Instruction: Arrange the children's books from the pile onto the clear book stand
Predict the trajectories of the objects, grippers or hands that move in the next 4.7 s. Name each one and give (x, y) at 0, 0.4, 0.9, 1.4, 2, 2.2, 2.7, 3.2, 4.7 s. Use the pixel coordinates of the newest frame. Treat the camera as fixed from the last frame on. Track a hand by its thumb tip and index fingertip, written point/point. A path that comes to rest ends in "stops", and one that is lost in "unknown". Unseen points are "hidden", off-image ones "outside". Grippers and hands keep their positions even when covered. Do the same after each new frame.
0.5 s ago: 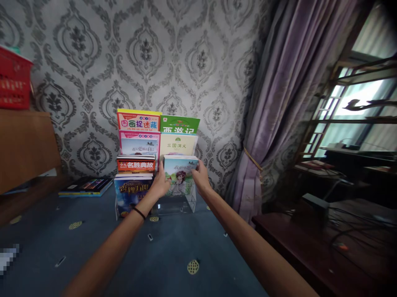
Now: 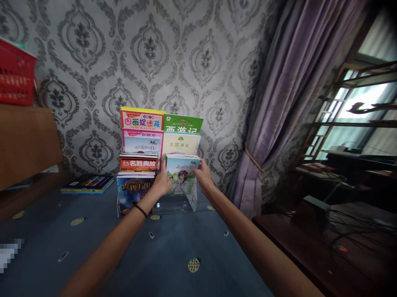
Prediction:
black book with colorful pictures: (90, 181) (90, 181) (90, 181) (90, 181) (90, 181) (90, 181) (90, 181) (89, 180) (97, 270)
left hand: (172, 180)/(163, 157) (173, 180)/(163, 163) (157, 238)/(163, 233) (149, 244)/(155, 243) (148, 236)/(154, 237) (125, 224)/(132, 225) (99, 188)/(99, 181) (103, 187)/(100, 185) (104, 281)/(115, 264)

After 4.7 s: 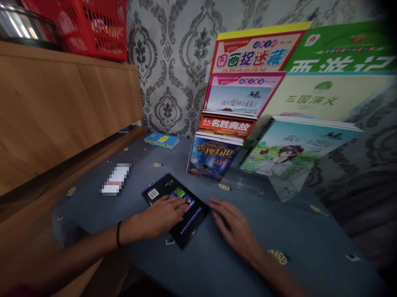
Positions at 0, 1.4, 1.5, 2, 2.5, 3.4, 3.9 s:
left hand: (182, 219)/(189, 211) (163, 183)/(168, 179) (164, 189)/(169, 184) (161, 231)/(173, 205) (174, 195)/(174, 196) (171, 144)/(172, 147) (169, 144)/(171, 145)
right hand: (215, 214)/(206, 207) (184, 213)/(184, 196) (185, 218)/(184, 199) (187, 222)/(186, 202) (188, 222)/(185, 202) (190, 228)/(185, 202) (189, 227)/(186, 203)

